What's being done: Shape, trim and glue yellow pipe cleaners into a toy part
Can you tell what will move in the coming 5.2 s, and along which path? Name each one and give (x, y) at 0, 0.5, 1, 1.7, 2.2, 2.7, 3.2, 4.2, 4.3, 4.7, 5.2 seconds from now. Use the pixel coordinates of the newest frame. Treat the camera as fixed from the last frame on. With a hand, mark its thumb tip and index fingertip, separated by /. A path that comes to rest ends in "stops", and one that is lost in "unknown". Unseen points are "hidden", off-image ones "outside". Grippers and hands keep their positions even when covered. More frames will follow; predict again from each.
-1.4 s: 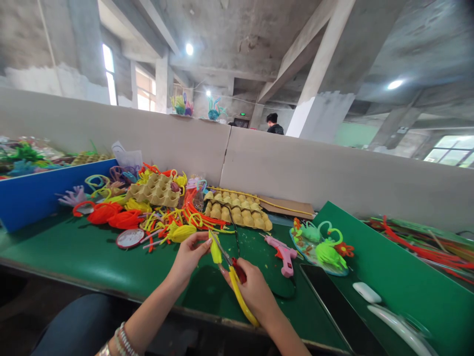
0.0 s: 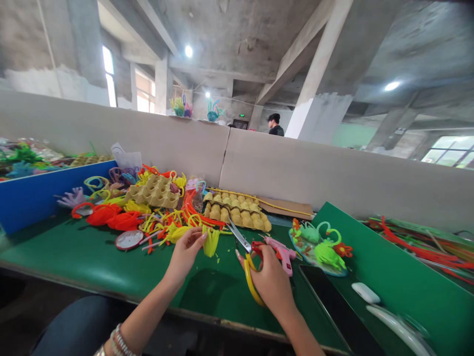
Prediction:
scissors with red and yellow handles: (250, 253) (233, 266) (233, 265) (233, 266) (232, 266) (232, 266) (235, 264) (230, 266) stops
right hand: (245, 256)/(253, 253) (230, 269)/(233, 265) (230, 268)/(234, 264) (228, 267)/(234, 264) (226, 269)/(232, 265) (228, 268)/(232, 265) (229, 266)/(236, 263) (225, 267)/(234, 268) (225, 267)/(234, 269) (226, 267)/(236, 270) (226, 268)/(235, 273)

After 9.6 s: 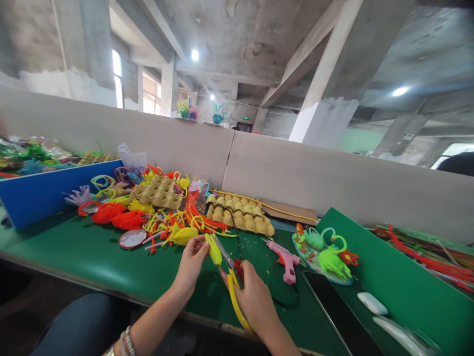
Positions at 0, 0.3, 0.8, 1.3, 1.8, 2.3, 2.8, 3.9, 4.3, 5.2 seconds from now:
scissors with red and yellow handles: (233, 270) (234, 270) (235, 270) (234, 271) (234, 271) (233, 270) (233, 271) (234, 272) (246, 262) (249, 263)
right hand: (227, 271)/(235, 275) (227, 271)/(237, 273) (229, 271)/(238, 272) (229, 271)/(238, 275) (229, 272)/(238, 274) (229, 272)/(237, 276) (229, 273)/(237, 278) (230, 274)/(237, 279) (243, 263)/(253, 266) (241, 264)/(250, 265)

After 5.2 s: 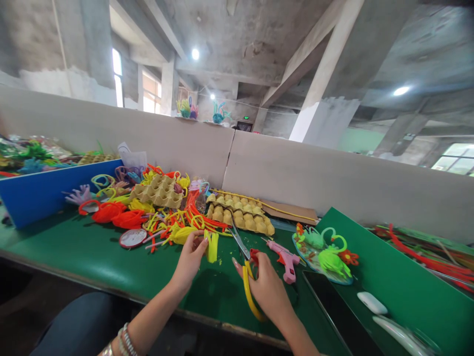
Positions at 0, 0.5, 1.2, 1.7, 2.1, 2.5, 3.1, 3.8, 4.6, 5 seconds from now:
scissors with red and yellow handles: (249, 262) (234, 270) (233, 270) (233, 270) (233, 271) (233, 271) (233, 271) (234, 271) (245, 261) (254, 259)
right hand: (242, 263)/(251, 264) (231, 272)/(235, 272) (229, 273)/(235, 277) (230, 273)/(234, 275) (229, 272)/(235, 278) (229, 275)/(236, 281) (227, 276)/(235, 283) (230, 276)/(238, 280) (242, 264)/(250, 267) (262, 267)/(258, 252)

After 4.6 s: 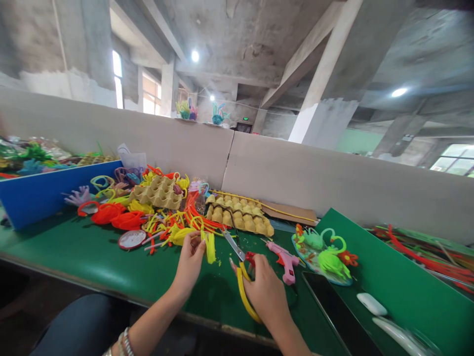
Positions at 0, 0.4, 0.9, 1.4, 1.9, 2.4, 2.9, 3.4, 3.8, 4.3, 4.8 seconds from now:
scissors with red and yellow handles: (244, 262) (253, 261) (258, 261) (258, 261) (256, 261) (241, 267) stops
yellow pipe cleaner toy part: (210, 247) (213, 248) (218, 265) (225, 268) (220, 253) (218, 248) stops
left hand: (209, 239)/(202, 235) (214, 239)/(208, 234) (228, 263)/(231, 259) (223, 246)/(235, 259) (226, 250)/(226, 252) (221, 246)/(218, 243) stops
right hand: (241, 266)/(249, 268) (261, 269)/(257, 253) (239, 265)/(244, 262) (239, 262)/(247, 263) (241, 257)/(246, 258) (234, 269)/(240, 268) (232, 272)/(238, 271) (234, 274)/(239, 275) (235, 275)/(239, 275) (233, 274)/(240, 278) (236, 275)/(241, 274)

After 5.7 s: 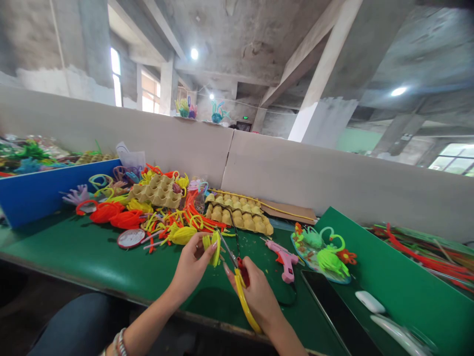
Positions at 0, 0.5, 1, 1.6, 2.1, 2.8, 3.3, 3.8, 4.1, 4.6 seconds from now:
scissors with red and yellow handles: (239, 270) (239, 270) (238, 270) (239, 270) (240, 270) (241, 268) (249, 260) (234, 268) (238, 267) (239, 267)
right hand: (233, 274)/(240, 278) (232, 274)/(241, 279) (235, 275)/(240, 275) (235, 276)/(240, 277) (234, 275)/(241, 278) (232, 267)/(242, 277) (246, 261)/(254, 261) (231, 273)/(235, 275) (234, 269)/(238, 274) (236, 270)/(240, 270)

